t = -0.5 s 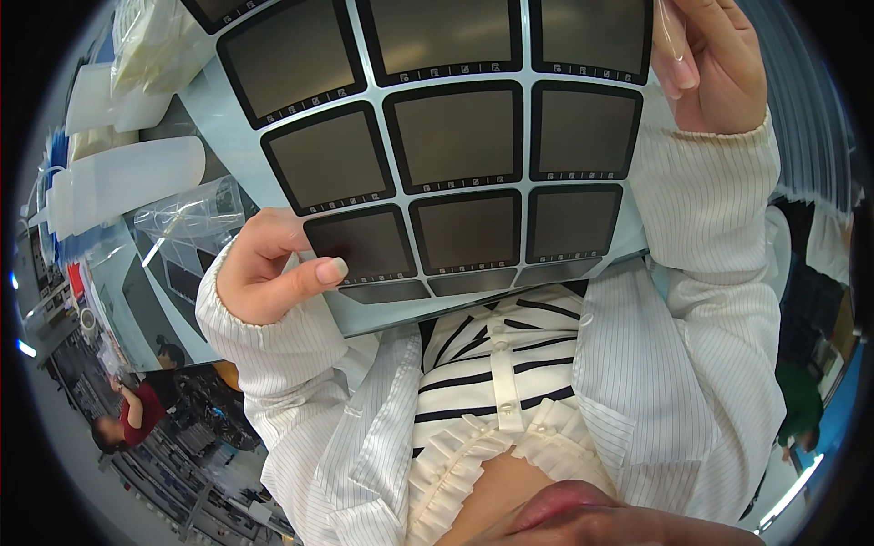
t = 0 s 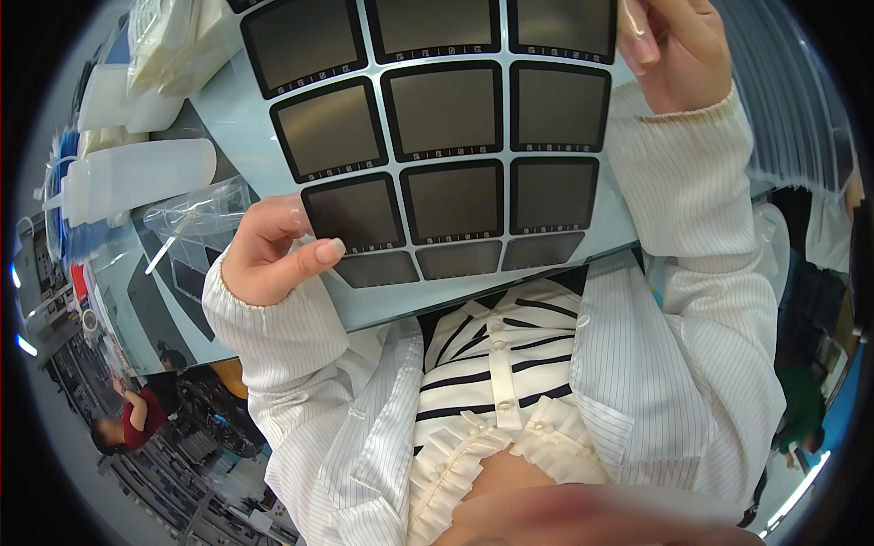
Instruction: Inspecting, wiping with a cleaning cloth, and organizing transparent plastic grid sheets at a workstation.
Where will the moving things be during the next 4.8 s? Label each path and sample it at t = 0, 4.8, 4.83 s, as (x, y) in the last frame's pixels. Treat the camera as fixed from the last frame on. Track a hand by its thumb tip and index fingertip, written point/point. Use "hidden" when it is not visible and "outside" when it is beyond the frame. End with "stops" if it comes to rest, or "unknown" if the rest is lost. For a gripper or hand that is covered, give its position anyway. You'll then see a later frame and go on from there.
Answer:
transparent grid sheet of black panels: (444, 112) (448, 93) (446, 94)
left hand: (330, 258)/(340, 246) (317, 185)/(328, 117) (318, 184)/(330, 117)

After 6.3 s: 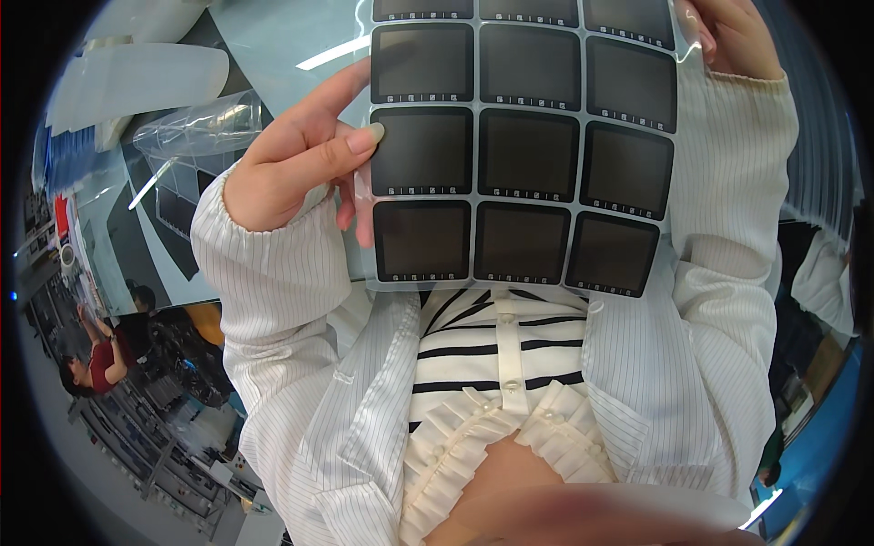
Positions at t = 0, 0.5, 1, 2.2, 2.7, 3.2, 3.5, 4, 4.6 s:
transparent grid sheet of black panels: (529, 71) (517, 75) (495, 69) (486, 155) stops
white cleaning cloth: hidden hidden hidden hidden (464, 90) (452, 140) (439, 181) (420, 246) hidden
left hand: (361, 136)/(388, 64) (357, 135)/(384, 68) (379, 138)/(372, 61) (374, 64)/outside (356, 60)/outside (331, 49)/outside (338, 39)/outside (336, 36)/outside (297, 8)/outside
right hand: outside outside outside (486, 86)/(475, 61) (479, 65)/(476, 34) (449, 124)/(437, 99) (464, 91)/(465, 56) (447, 209)/(433, 190) outside

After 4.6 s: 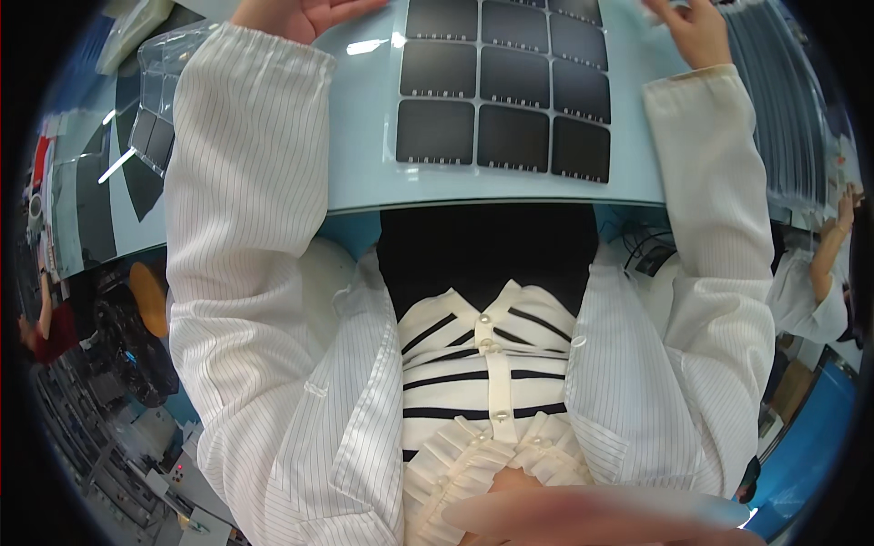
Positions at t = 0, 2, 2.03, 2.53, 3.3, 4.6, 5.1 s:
transparent grid sheet of black panels: (515, 30) (496, 158) (493, 158) (490, 149) (496, 148) (496, 122) (507, 113)
small black rectangular panel: hidden (580, 52) (578, 52) (576, 47) (578, 41) (571, 16) (550, 1)
left hand: outside (383, 123)/(373, 24) (380, 123)/(371, 24) (382, 113)/(376, 18) (384, 115)/(387, 22) (378, 114)/(372, 16) (381, 80)/(387, 39)
right hand: outside outside outside (654, 11)/(663, 5) outside (608, 33)/(603, 48) (573, 9)/(572, 29)

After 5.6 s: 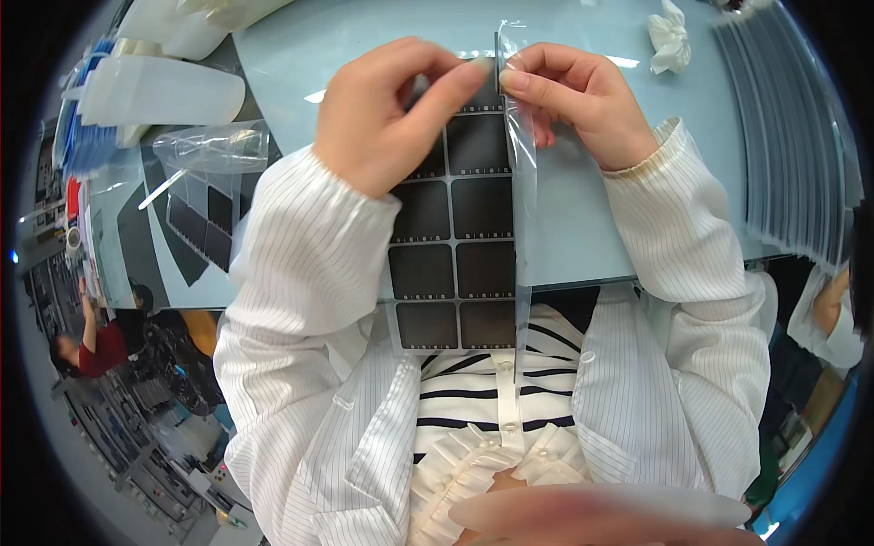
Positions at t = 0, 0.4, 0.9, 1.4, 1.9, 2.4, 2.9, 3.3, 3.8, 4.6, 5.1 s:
transparent grid sheet of black panels: (481, 209) (493, 205) (453, 196) (453, 185) stops
small black rectangular panel: (497, 61) (504, 58) (436, 56) (152, 199) (214, 306) hidden hidden hidden hidden hidden hidden
mostly empty transparent sheet with spare panels: (209, 180) (209, 180) (209, 180) (209, 180) (209, 180) (209, 180) (209, 180) (209, 180) (215, 163) (199, 156) (169, 241)
small black rectangular panel: (220, 209) (220, 209) (220, 209) (220, 209) (220, 209) (220, 209) (220, 209) (220, 209) (219, 176) (205, 158) (153, 304)
left hand: (471, 79)/(456, 85) (504, 64)/(482, 80) (410, 46)/(396, 78) (135, 226)/(152, 218) (209, 312)/(220, 311) (210, 281)/(212, 276) (146, 258)/(157, 245) (146, 232)/(163, 217) (150, 207)/(166, 200) (181, 178)/(184, 177) (156, 277)/(147, 248)
right hand: (511, 80)/(508, 91) (526, 79)/(521, 87) (537, 72)/(534, 82) (554, 56)/(547, 24) (577, 47)/outside (579, 43)/outside (575, 46)/outside (572, 53)/outside (562, 56)/outside (560, 39)/outside (571, 30)/outside

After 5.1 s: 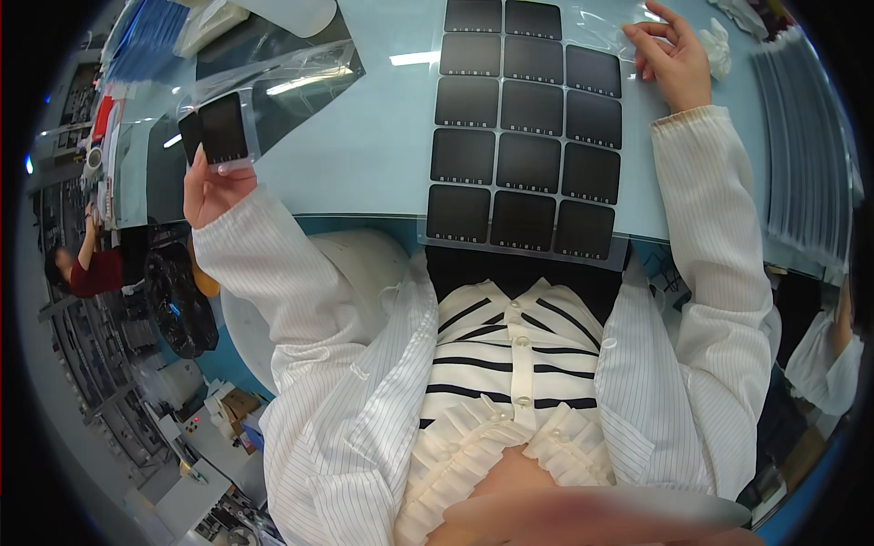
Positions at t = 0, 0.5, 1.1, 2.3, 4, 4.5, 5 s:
mostly empty transparent sheet with spare panels: (239, 109) (269, 199) (297, 304) (234, 85) (260, 83) stops
small black rectangular panel: (223, 128) (378, 185) (490, 226) (668, 111) (593, 47) stops
left hand: (199, 159)/(199, 128) (276, 263)/(270, 221) (407, 324)/(425, 297) (217, 100)/(215, 108) (460, 29)/outside stops
right hand: (629, 30)/(647, 8) (655, 36)/outside (507, 290)/(467, 191) (639, 169)/(647, 89) (597, 49)/(594, 24) (602, 54)/(596, 31) (607, 52)/(600, 29)

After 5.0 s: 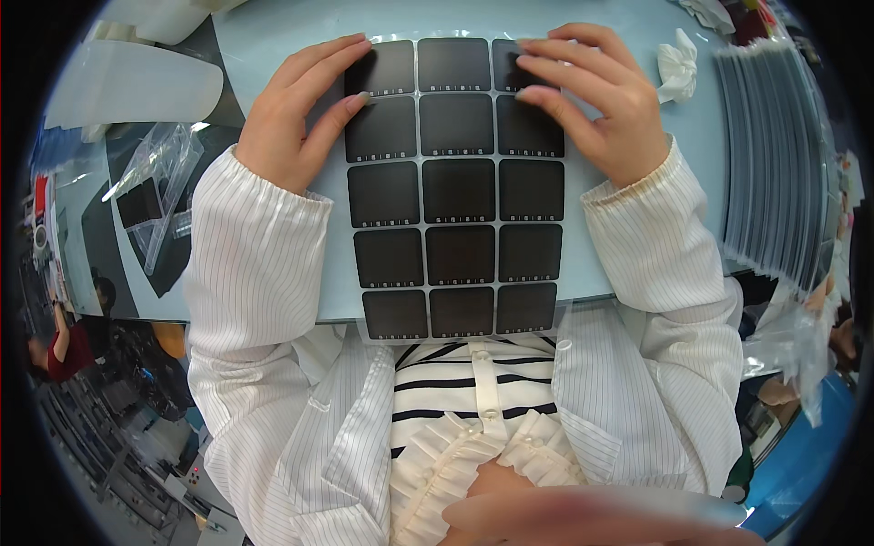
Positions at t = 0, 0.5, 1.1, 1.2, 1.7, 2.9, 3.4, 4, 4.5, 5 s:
transparent grid sheet of black panels: (457, 191) (465, 194) (463, 201) (457, 203) (467, 203) (460, 202) (458, 207) (478, 179) (465, 185) (451, 167)
white cleaning cloth: (676, 67) (676, 67) (676, 62) (636, 45) (553, 53) (630, 31) (664, 50) stops
small black rectangular panel: (524, 66) (532, 68) (532, 75) (525, 76) (533, 78) (530, 74) (528, 77) (535, 60) (527, 45) (499, 31)
left hand: (352, 94)/(367, 45) (354, 99)/(373, 44) (350, 105)/(376, 46) (348, 109)/(371, 49) (347, 113)/(371, 53) (345, 112)/(371, 52) (341, 109)/(368, 51) (335, 84)/(346, 39) (324, 66)/(315, 27) (314, 63)/(296, 27)
right hand: (537, 92)/(530, 63) (671, 51)/(698, 32) (683, 71)/(691, 57) (648, 71)/(655, 44) (571, 81)/(569, 51) (624, 26)/(631, 7) (612, 46)/(613, 13) (593, 38)/(577, 14) (591, 11)/outside (569, 294)/(562, 213)

